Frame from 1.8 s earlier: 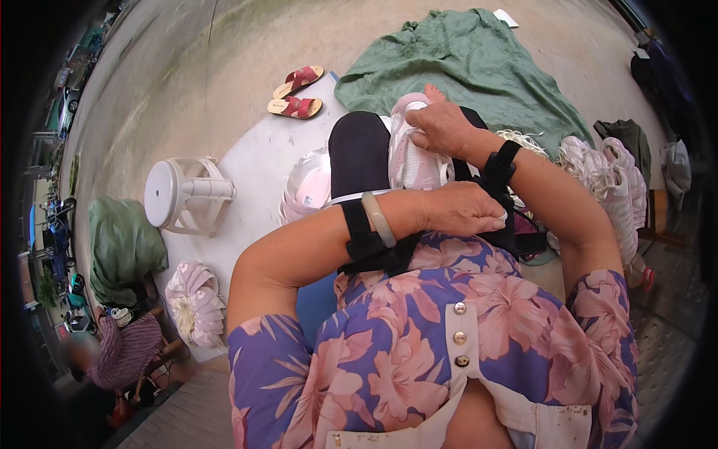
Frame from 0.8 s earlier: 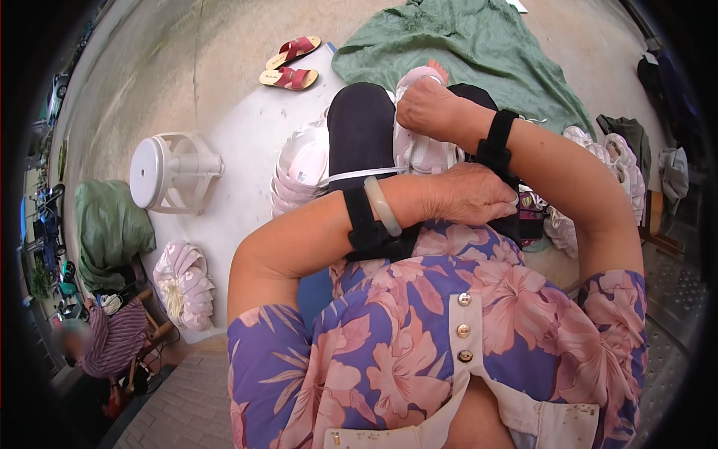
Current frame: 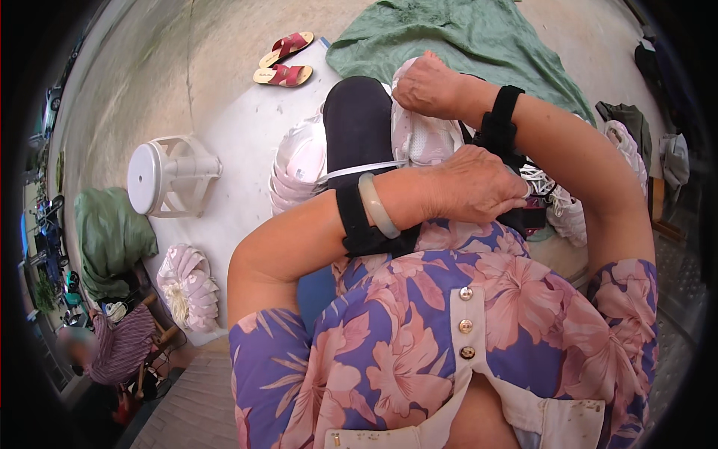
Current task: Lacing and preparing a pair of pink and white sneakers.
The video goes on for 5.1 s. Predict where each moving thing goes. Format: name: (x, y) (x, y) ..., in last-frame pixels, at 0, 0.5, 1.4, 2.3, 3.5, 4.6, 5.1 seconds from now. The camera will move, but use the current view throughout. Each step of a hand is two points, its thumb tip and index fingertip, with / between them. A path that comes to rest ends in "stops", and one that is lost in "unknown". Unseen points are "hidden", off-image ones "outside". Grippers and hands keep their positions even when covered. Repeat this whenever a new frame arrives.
white shoelace: (461, 132) (437, 131) (438, 128) (436, 129) (452, 146) (456, 137) (460, 144)
left hand: (515, 207)/(500, 202) (504, 212)/(495, 203) (490, 203)/(473, 198) (489, 198)/(466, 198) (513, 241)/(477, 243) (529, 225)/(503, 227) (549, 241)/(529, 234)
right hand: (417, 99)/(419, 97) (437, 99)/(441, 92) (440, 100)/(435, 95) (430, 80)/(438, 87) (439, 146)/(456, 135) (447, 144)/(456, 135) (451, 155)/(455, 132)

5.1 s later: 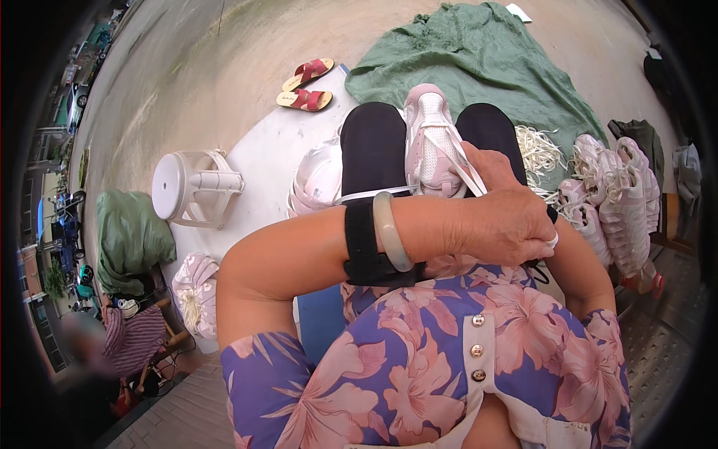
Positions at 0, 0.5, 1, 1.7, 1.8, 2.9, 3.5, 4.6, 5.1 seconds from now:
white shoelace: (460, 163) (470, 160) (473, 161) (464, 129) (466, 127) (444, 137) (441, 142) (432, 129) (428, 135)
left hand: (547, 257)/(527, 250) (563, 258)/(549, 252) (552, 272)/(537, 264) (496, 256)/(510, 243) (483, 249)/(502, 235) (335, 171)/(330, 158) (420, 152)/(422, 142) (349, 162)/(353, 162) (246, 196)/(248, 194)
right hand: (459, 177)/(463, 154) (468, 157)/(462, 147) (481, 123)/(477, 126) (545, 122)/(538, 114) (553, 123)/(543, 115) (543, 168)/(546, 157) (461, 166)/(464, 153) (496, 154)/(494, 149) (588, 178)/(588, 170)

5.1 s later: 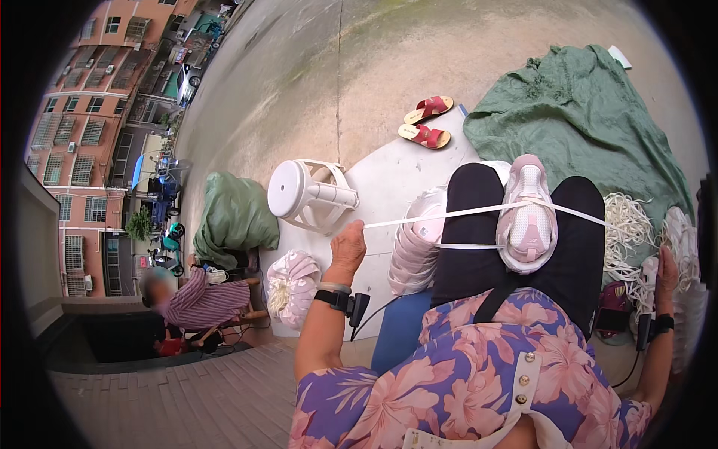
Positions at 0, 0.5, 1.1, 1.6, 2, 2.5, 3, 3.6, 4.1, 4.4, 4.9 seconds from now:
white shoelace: (525, 203) (522, 214) (529, 206) (526, 201) (528, 200) (528, 199) (526, 199) (529, 200) (526, 200) (514, 196) (510, 195)
left hand: (359, 229)/(361, 227) (318, 226)/(316, 238) (505, 214)/(492, 221) (500, 211)/(497, 213) (498, 208)/(498, 212) (497, 214)/(494, 219) (503, 194)/(501, 197) (517, 197)/(508, 201) (523, 216)/(514, 200) (511, 214)/(506, 210) (507, 212)/(511, 208)
right hand: (664, 257)/(665, 248) (676, 241)/(672, 249) (549, 220)/(548, 225) (546, 190)/(545, 196) (549, 194)/(548, 198) (550, 195)/(549, 195) (544, 202)/(554, 200) (543, 207)/(552, 210) (540, 203)/(543, 203) (521, 212)/(523, 209) (516, 216)/(518, 211)

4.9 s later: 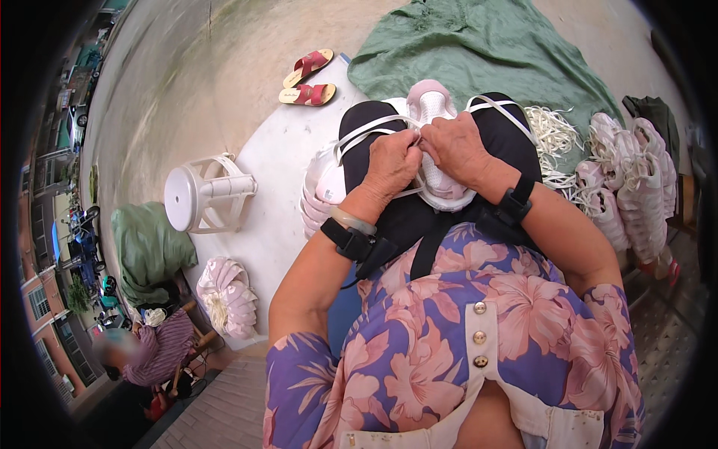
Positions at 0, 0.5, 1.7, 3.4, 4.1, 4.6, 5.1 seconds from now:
white shoelace: (414, 126) (442, 133) (442, 133) (452, 133) (455, 122) (460, 115) (428, 136)
left hand: (416, 145)/(419, 139) (421, 149)/(420, 139) (401, 107)/(416, 104) (436, 141)/(435, 138) (448, 138)/(445, 134) (453, 134)/(449, 127) (236, 247)/(234, 247)
right hand: (427, 147)/(428, 141) (559, 177)/(566, 178) (618, 206)/(621, 205) (469, 157)/(476, 146) (459, 139)/(465, 133) (462, 139)/(461, 134) (463, 141)/(462, 127)

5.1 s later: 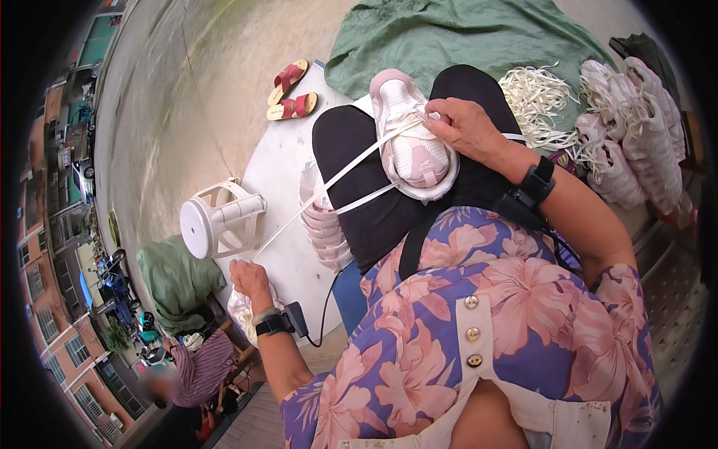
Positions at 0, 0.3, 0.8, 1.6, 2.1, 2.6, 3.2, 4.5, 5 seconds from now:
left hand: (251, 265)/(249, 265) (291, 207)/(284, 207) (407, 152)/(401, 126) (376, 164)/(380, 140) (358, 183)/(363, 162) (346, 186)/(345, 186) (404, 225)/(397, 226) (270, 213)/(271, 213) (239, 242)/(240, 239)
right hand: (432, 125)/(431, 110) (427, 100)/(432, 92) (430, 103)/(435, 102) (430, 121)/(431, 109) (439, 127)/(443, 121) (451, 127)/(459, 124) (419, 119)/(421, 104) (560, 83)/(547, 55) (626, 131)/(622, 120)

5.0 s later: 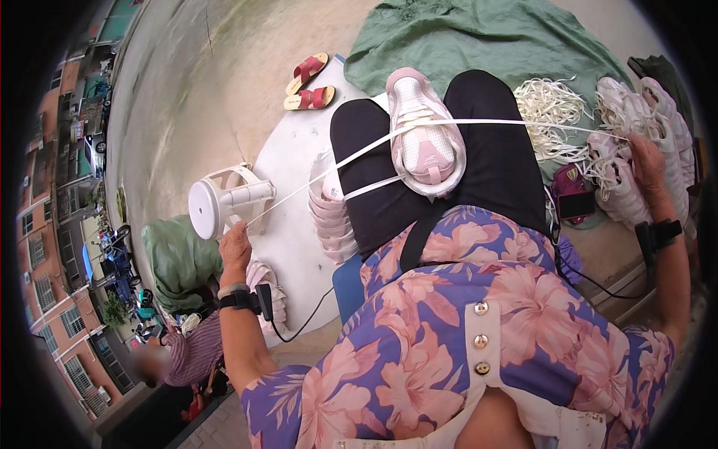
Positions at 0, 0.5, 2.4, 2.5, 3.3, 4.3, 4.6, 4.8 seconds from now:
white shoelace: (420, 123) (415, 122) (417, 118) (417, 118) (395, 123) (425, 119) stops
left hand: (243, 228)/(244, 225) (339, 193)/(342, 210) (384, 124)/(383, 117) (385, 124)/(384, 117) (409, 149)/(395, 133) (402, 145)/(400, 131) (389, 131)/(382, 117) (380, 121)/(380, 114)
right hand: (634, 146)/(630, 135) (532, 154)/(530, 166) (442, 117)/(453, 113) (442, 117)/(453, 113) (410, 138)/(411, 134) (577, 153)/(581, 155) (561, 169)/(562, 163) (529, 156)/(524, 141)

